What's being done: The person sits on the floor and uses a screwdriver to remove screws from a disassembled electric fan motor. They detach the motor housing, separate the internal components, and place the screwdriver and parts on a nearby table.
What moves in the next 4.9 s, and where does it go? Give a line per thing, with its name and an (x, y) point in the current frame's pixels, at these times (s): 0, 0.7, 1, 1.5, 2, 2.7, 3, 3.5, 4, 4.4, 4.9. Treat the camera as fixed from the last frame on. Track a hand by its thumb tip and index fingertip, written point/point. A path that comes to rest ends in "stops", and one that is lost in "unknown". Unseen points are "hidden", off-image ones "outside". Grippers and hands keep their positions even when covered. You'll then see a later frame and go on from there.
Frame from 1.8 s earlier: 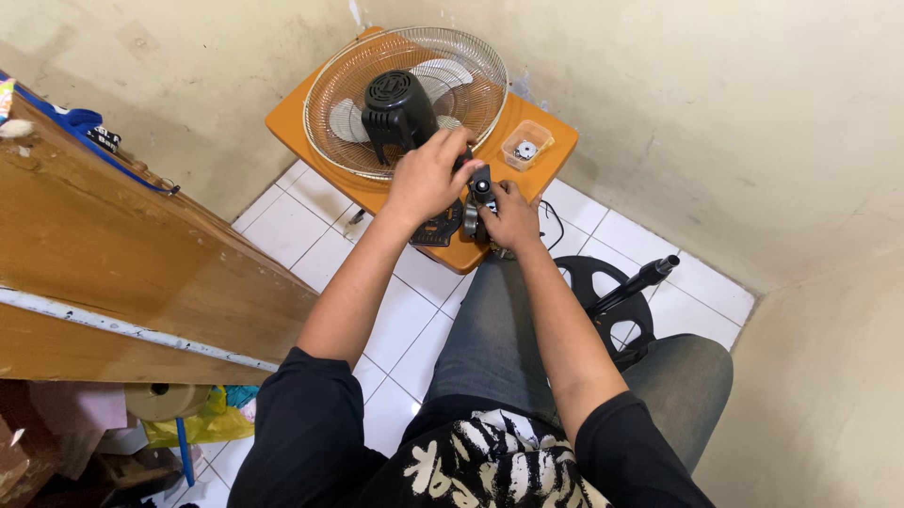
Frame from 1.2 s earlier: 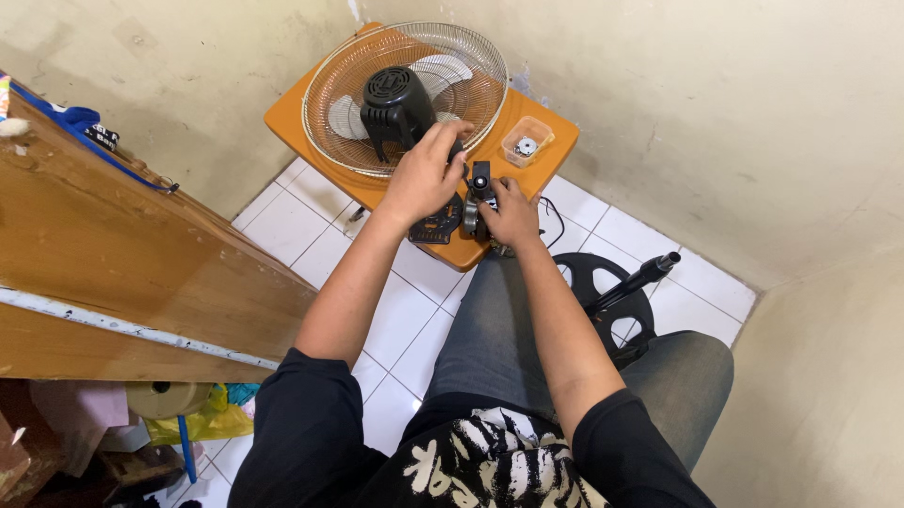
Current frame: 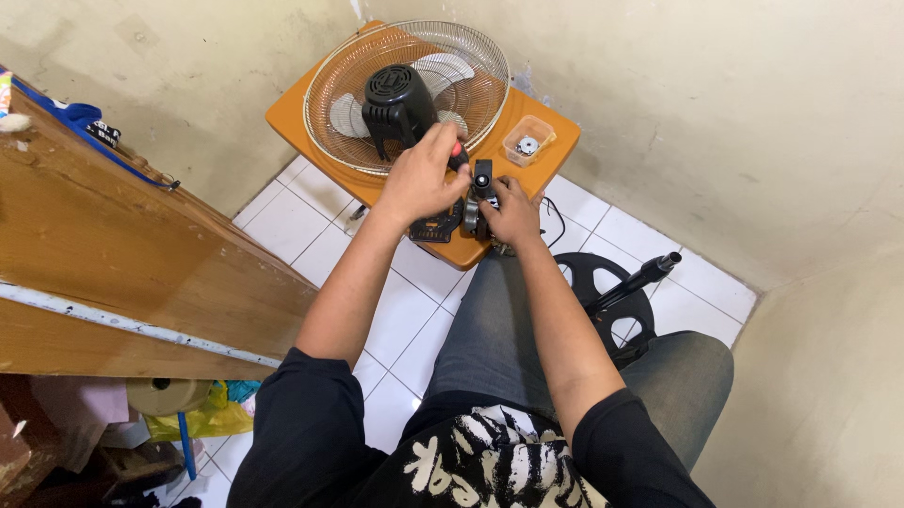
red and black screwdriver: (459, 158) (450, 155) (438, 159) (399, 198) (453, 230) hidden hidden hidden (452, 230) stops
small metal screw: hidden hidden hidden hidden hidden hidden hidden hidden (452, 160) (508, 133) hidden
left hand: (470, 165)/(459, 139) (462, 153)/(454, 135) (445, 146)/(435, 136) (376, 206)/(368, 211) (460, 228)/(450, 225) (456, 221)/(454, 206) (464, 197)/(463, 184) (468, 184)/(465, 179) (456, 163)/(453, 159) (504, 138)/(505, 131) (520, 125)/(522, 116)

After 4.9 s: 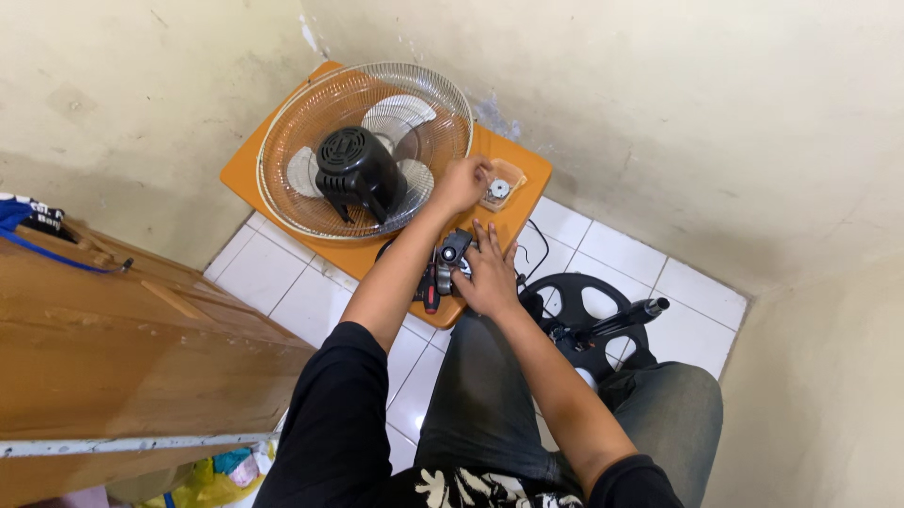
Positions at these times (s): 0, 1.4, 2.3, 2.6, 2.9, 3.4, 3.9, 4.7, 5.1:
silver fan motor with wires: (448, 278) (465, 286) (465, 289) (468, 290) (466, 289) (471, 289) (471, 271) (468, 266) (468, 276)
black plastic gearbox housing: (453, 250) (460, 247) (456, 250) (462, 248) (465, 245) (484, 228) (500, 199) (483, 188) (485, 200)
left hand: (489, 176)/(490, 167) (464, 262)/(452, 244) (474, 264)/(450, 247) (477, 266)/(444, 241) (482, 271)/(447, 242) (468, 262)/(457, 246) (460, 258)/(455, 243) stops
right hand: (455, 272)/(457, 241) (458, 263)/(466, 238) (462, 265)/(470, 238) (460, 266)/(471, 240) (461, 261)/(473, 242) (473, 247)/(483, 225) (486, 216)/(486, 224) (490, 193)/(478, 216) (476, 268)/(469, 244)

